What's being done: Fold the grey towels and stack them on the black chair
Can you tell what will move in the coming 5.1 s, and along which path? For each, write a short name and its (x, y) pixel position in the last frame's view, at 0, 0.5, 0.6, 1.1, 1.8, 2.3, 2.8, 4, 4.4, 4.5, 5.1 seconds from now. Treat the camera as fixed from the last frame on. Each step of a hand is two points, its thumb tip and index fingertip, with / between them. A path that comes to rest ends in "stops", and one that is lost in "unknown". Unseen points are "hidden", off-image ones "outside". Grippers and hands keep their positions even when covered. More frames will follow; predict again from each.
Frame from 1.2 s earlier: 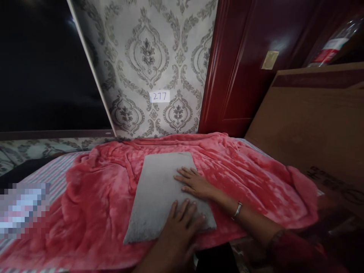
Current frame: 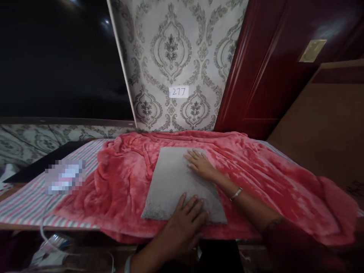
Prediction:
left hand: (197, 232)/(209, 213) (159, 225)/(167, 213) (159, 225)/(167, 213) (158, 226)/(166, 215) (176, 175)/(180, 163) (176, 156)/(178, 149) (193, 180)/(200, 171) (204, 152)/(207, 148) (204, 160)/(205, 154) (197, 175)/(202, 166) (155, 184)/(154, 174)
right hand: (188, 165)/(184, 156) (162, 199)/(154, 188) (159, 201)/(151, 190) (167, 185)/(162, 174) (162, 225)/(150, 206) (162, 220)/(152, 202) (165, 231)/(156, 206) (192, 221)/(184, 196) (188, 224)/(182, 198) (188, 225)/(182, 198) (215, 198)/(215, 182)

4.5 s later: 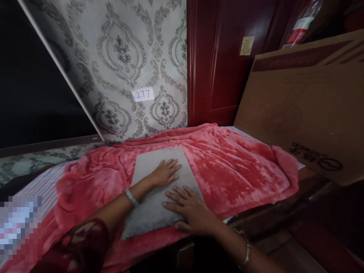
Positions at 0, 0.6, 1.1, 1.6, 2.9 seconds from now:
left hand: (177, 176)/(181, 165) (132, 200)/(131, 189) (135, 209)/(141, 201) (137, 209)/(142, 199) (131, 211)/(138, 204)
right hand: (172, 232)/(163, 206) (195, 194)/(193, 178) (197, 191)/(193, 186) (193, 193)/(190, 184) (185, 170)/(181, 164)

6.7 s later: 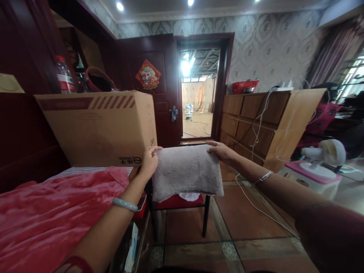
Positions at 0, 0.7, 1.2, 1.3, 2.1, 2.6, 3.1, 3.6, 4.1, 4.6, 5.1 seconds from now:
folded grey towel: (187, 169) (186, 170) (186, 171) (186, 171) (186, 170) (187, 172) (177, 185) hidden hidden hidden hidden
left hand: (156, 156)/(162, 151) (163, 154)/(163, 144) (176, 170)/(172, 150) (176, 172)/(172, 150) (164, 178)/(166, 152) (152, 191)/(150, 161) outside unknown
right hand: (207, 152)/(203, 144) (197, 153)/(194, 143) (192, 171)/(185, 149) (194, 172)/(186, 149) (207, 176)/(199, 147) (209, 175)/(198, 150) (155, 175)/(152, 165) outside outside outside outside

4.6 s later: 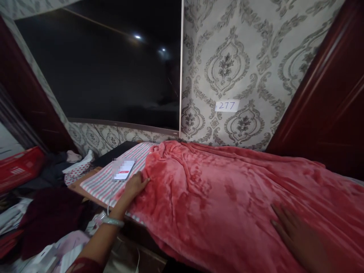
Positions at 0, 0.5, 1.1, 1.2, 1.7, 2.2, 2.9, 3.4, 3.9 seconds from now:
pink fleece blanket: (239, 205) (243, 206) (248, 207) (247, 206) (251, 212) (245, 220) (234, 211) (228, 208) (227, 202)
right hand: (273, 222)/(271, 205) (274, 222)/(272, 206) (274, 220)/(272, 205) (274, 220)/(272, 205) (273, 220)/(272, 205) (267, 214)/(263, 202) (155, 210)/(152, 214) outside (181, 186)/(174, 182)

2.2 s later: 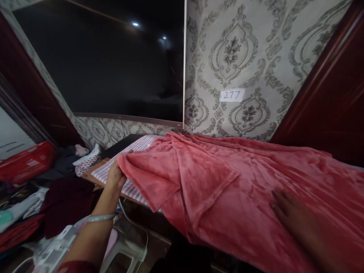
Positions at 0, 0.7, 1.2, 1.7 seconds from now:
pink fleece blanket: (247, 193) (231, 192) (229, 190) (224, 182)
left hand: (129, 156)/(131, 153) (139, 149)/(140, 147) (139, 165)/(142, 163) (156, 165)/(155, 166)
right hand: (268, 199)/(264, 189) (162, 195)/(158, 198) (118, 264)/(122, 259) (185, 174)/(178, 171)

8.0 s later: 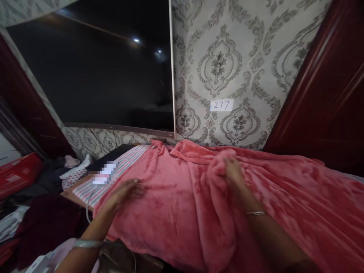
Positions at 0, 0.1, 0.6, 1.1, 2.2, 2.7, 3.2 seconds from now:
pink fleece blanket: (233, 205) (234, 205) (231, 204) (235, 213) (224, 211) (220, 198) (220, 191)
left hand: (140, 179)/(141, 182) (143, 174)/(145, 175) (129, 185)/(132, 191) (122, 196)/(122, 190) (132, 170)/(131, 173) (153, 159)/(148, 162) (159, 155)/(157, 156)
right hand: (221, 157)/(218, 158) (177, 158)/(173, 154) (202, 191)/(197, 188) (182, 248)/(172, 234) outside (189, 205)/(184, 204) (195, 193)/(192, 196)

